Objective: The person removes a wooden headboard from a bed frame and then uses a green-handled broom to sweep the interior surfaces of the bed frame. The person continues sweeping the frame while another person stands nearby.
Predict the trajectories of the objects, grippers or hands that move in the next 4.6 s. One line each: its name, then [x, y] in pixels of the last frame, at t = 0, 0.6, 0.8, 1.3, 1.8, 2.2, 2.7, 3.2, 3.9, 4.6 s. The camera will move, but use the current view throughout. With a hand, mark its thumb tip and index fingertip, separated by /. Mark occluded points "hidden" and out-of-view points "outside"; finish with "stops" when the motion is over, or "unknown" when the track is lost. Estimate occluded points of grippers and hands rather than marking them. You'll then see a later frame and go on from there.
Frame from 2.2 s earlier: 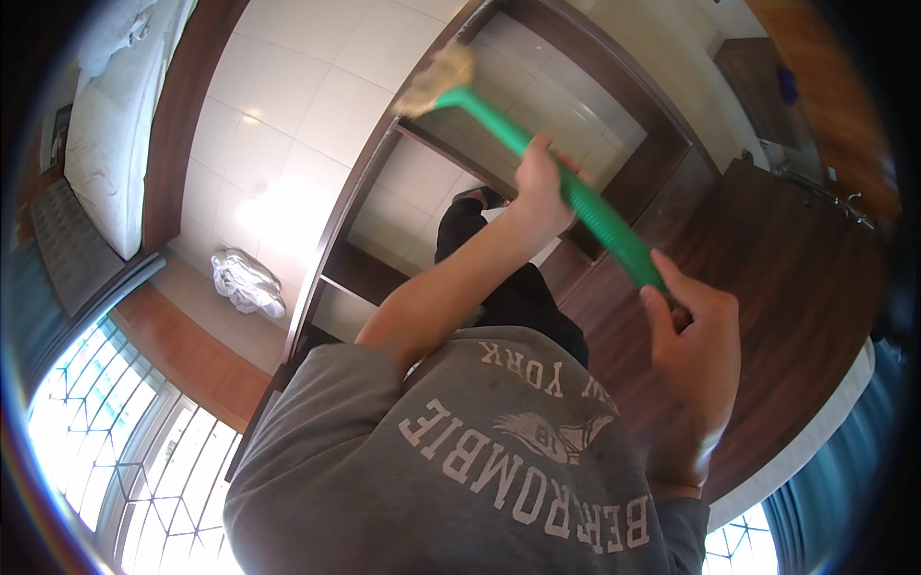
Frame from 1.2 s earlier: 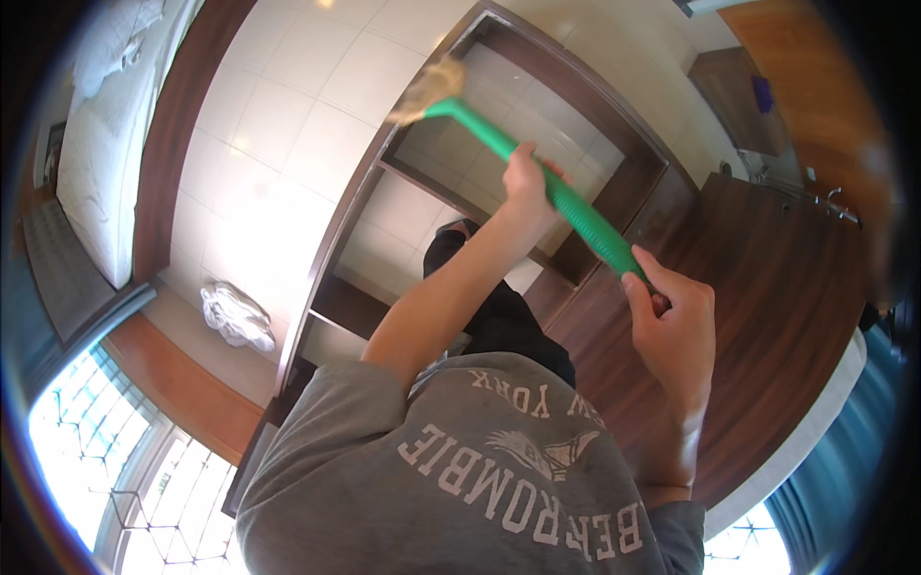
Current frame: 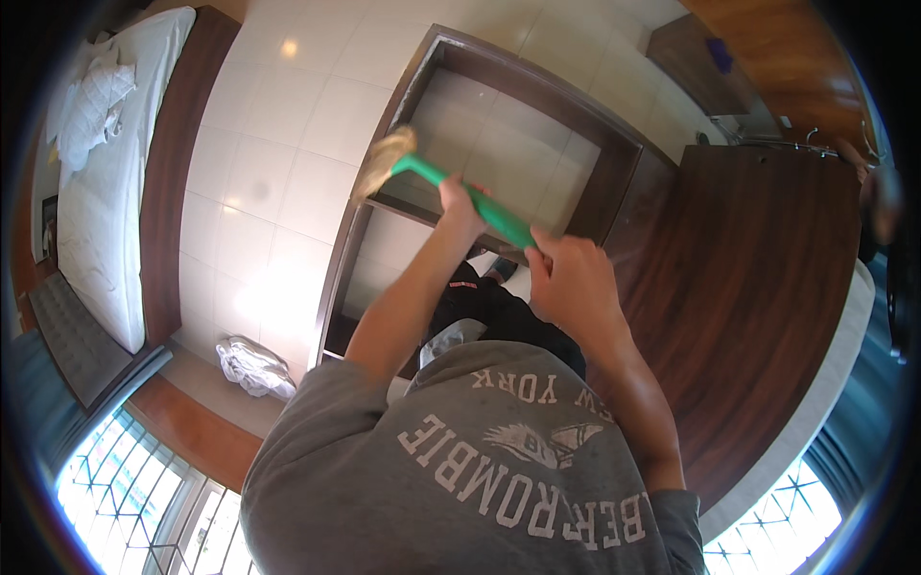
green-handled broom: [453, 188] [466, 197] [468, 137] [508, 166] [493, 116] [514, 137] [500, 102] [492, 99] [506, 110] [524, 177]
left hand: [458, 171]/[469, 179] [473, 177]/[484, 186] [471, 125]/[480, 135] [509, 153]/[522, 167] [501, 108]/[511, 117] [519, 127]/[530, 140] [508, 97]/[514, 107] [500, 94]/[506, 104] [514, 112]/[517, 123] [522, 181]/[515, 193]
right hand: [536, 251]/[537, 236] [570, 261]/[569, 239] [535, 215]/[538, 195] [629, 256]/[628, 229] [564, 178]/[565, 168] [608, 228]/[608, 205] [574, 183]/[573, 166] [559, 168]/[560, 153] [544, 202]/[545, 200] [517, 280]/[511, 284]

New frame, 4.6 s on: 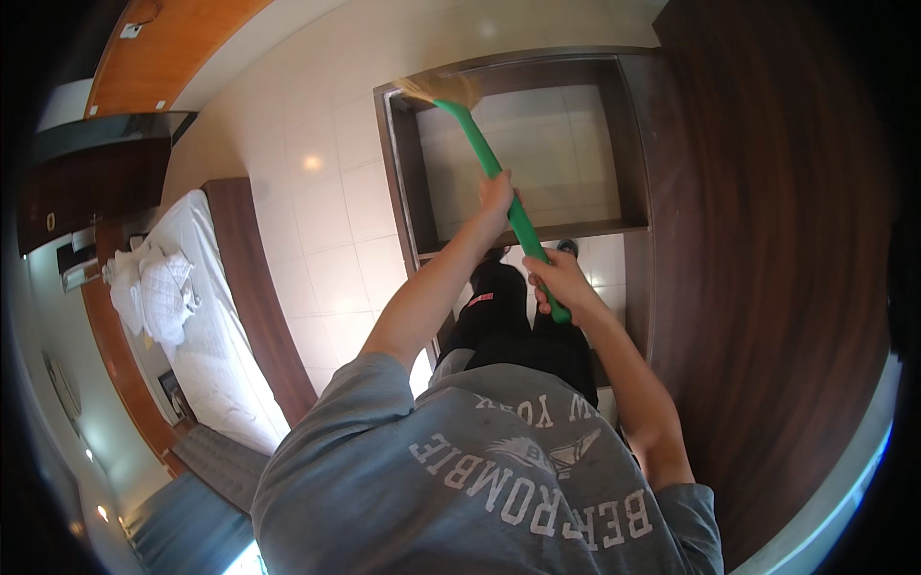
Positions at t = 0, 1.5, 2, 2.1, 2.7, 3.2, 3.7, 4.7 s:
green-handled broom: [492, 168] [417, 163] [431, 176] [422, 163] [414, 156] [409, 153] [420, 156] [471, 164]
left hand: [506, 170]/[510, 183] [442, 170]/[450, 177] [453, 183]/[464, 192] [439, 169]/[451, 178] [433, 158]/[444, 166] [429, 157]/[438, 164] [439, 166]/[453, 174] [422, 337]/[433, 333]
right hand: [527, 263]/[528, 270] [420, 231]/[428, 240] [431, 246]/[440, 258] [421, 239]/[430, 250] [408, 222]/[416, 233] [402, 225]/[409, 237] [418, 229]/[428, 240] [506, 186]/[518, 190]

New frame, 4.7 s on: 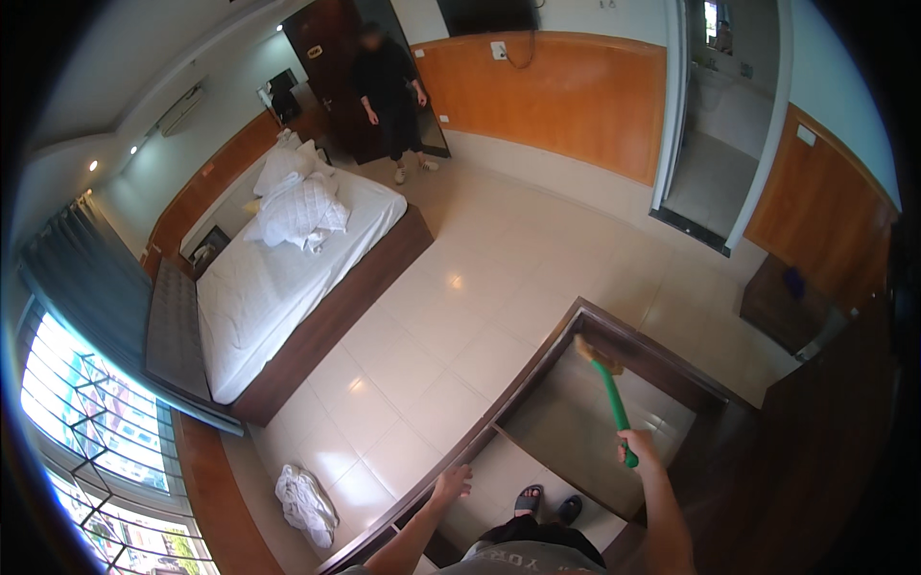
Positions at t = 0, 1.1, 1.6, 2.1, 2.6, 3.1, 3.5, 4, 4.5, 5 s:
green-handled broom: [614, 400] [605, 374] [617, 381] [608, 387] [605, 390] [613, 396] [625, 401] [612, 431] [616, 425] [633, 418]
left hand: [467, 466]/[472, 472] [446, 512]/[454, 515] [445, 517]/[452, 519] [435, 528]/[444, 530] [433, 524]/[442, 526] [443, 514]/[453, 516] [442, 529]/[451, 531] [457, 531]/[465, 531] [459, 541]/[468, 541] [456, 540]/[466, 541]
right hand: [620, 429]/[624, 437] [602, 404]/[607, 412] [614, 415]/[616, 425] [620, 422]/[625, 434] [621, 426]/[626, 436] [620, 436]/[626, 446] [626, 453]/[628, 461] [654, 494]/[661, 489] [642, 474]/[649, 472] [662, 472]/[668, 461]

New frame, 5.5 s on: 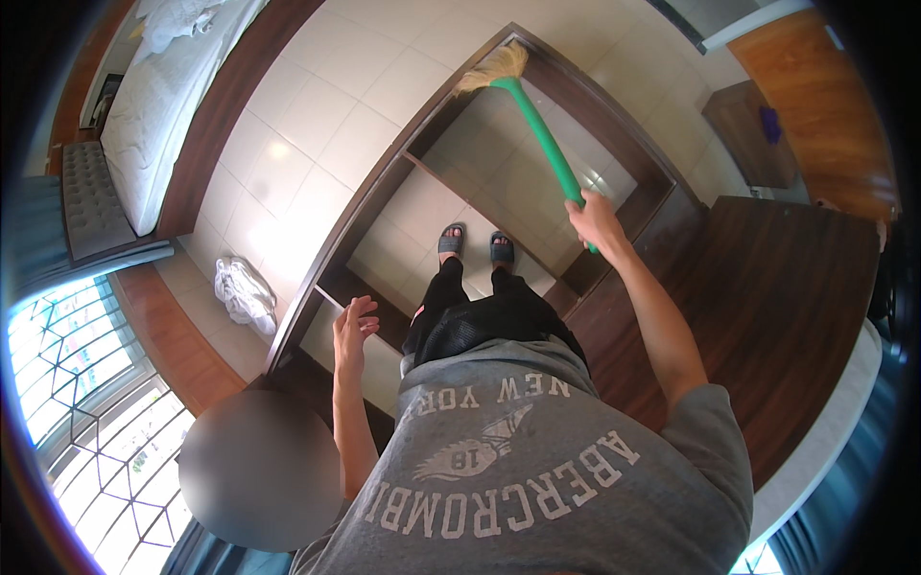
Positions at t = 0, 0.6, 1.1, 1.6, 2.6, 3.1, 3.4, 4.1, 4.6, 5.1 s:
green-handled broom: [547, 139] [557, 111] [548, 115] [528, 113] [514, 140] [510, 129] [531, 95] [497, 125] [504, 105] [503, 120]
left hand: [355, 299]/[369, 298] [349, 297]/[363, 297] [349, 275]/[365, 278] [331, 278]/[346, 280] [341, 245]/[352, 249] [338, 226]/[349, 232] [371, 164]/[380, 177] [372, 147]/[383, 161] stops
right hand: [568, 202]/[574, 201] [562, 175]/[567, 184] [549, 178]/[555, 185] [521, 179]/[524, 195] [503, 201]/[501, 216] [495, 181]/[495, 196] [508, 134]/[504, 147] [490, 157]/[490, 171] [495, 145]/[494, 161] [494, 150]/[495, 163]

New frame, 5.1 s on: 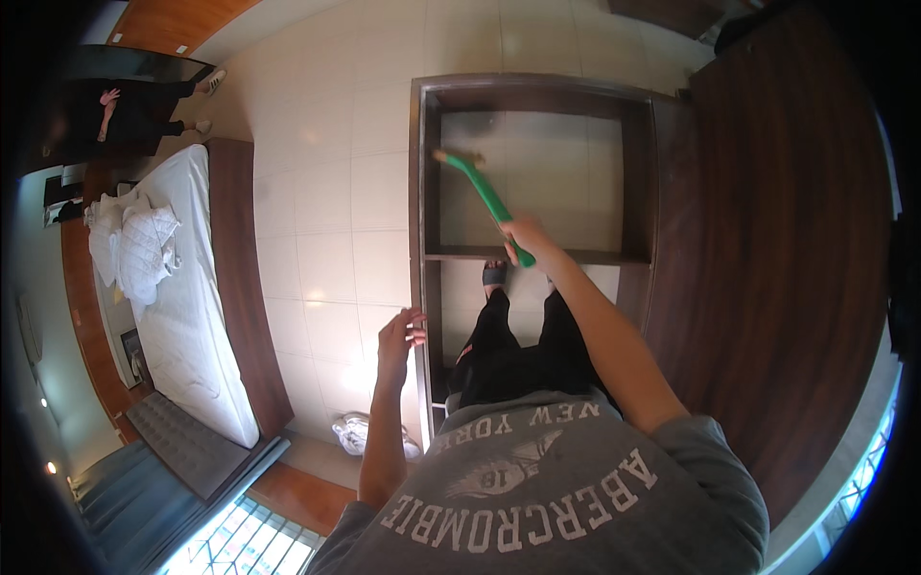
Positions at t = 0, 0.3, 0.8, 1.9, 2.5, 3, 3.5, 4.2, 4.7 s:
green-handled broom: [486, 193] [482, 169] [488, 178] [488, 194] [481, 161] [491, 164] [514, 142] [503, 146] [484, 169]
left hand: [404, 310]/[419, 310] [412, 308]/[427, 308] [414, 303]/[428, 301] [421, 304]/[437, 304] [425, 299]/[441, 299] [435, 296]/[450, 298] [455, 292]/[470, 291] [469, 337]/[485, 331] [475, 291]/[491, 286]
right hand: [500, 224]/[509, 235] [499, 228]/[507, 242] [502, 236]/[510, 250] [497, 233]/[504, 248] [482, 196]/[487, 207] [507, 214]/[513, 230] [569, 205]/[575, 187] [549, 185]/[555, 175] [531, 208]/[538, 203]

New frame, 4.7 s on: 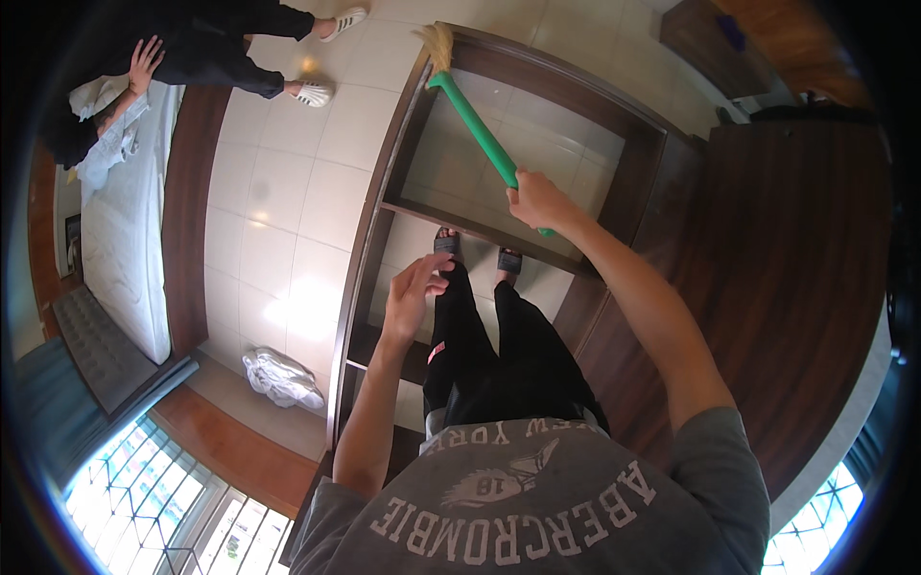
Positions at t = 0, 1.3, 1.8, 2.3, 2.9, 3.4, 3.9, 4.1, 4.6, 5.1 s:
green-handled broom: [479, 129] [449, 126] [407, 97] [454, 31] [428, 47] outside [520, 28] [539, 44] [464, 112] [440, 87]
left hand: [428, 258]/[447, 257] [446, 111]/[455, 112] [403, 90]/[416, 91] [468, 22]/[474, 37] [429, 70]/[432, 71] [473, 7]/[487, 8] [544, 27]/[516, 48] [563, 41]/[548, 63] [481, 106]/[488, 110] [447, 88]/[450, 87]
right hand: [515, 186]/[524, 184] [486, 155]/[507, 162] [401, 73]/[420, 71] outside outside outside [583, 7]/[598, 16] [598, 28]/[614, 38] [600, 66]/[606, 87] [516, 57]/[532, 65]

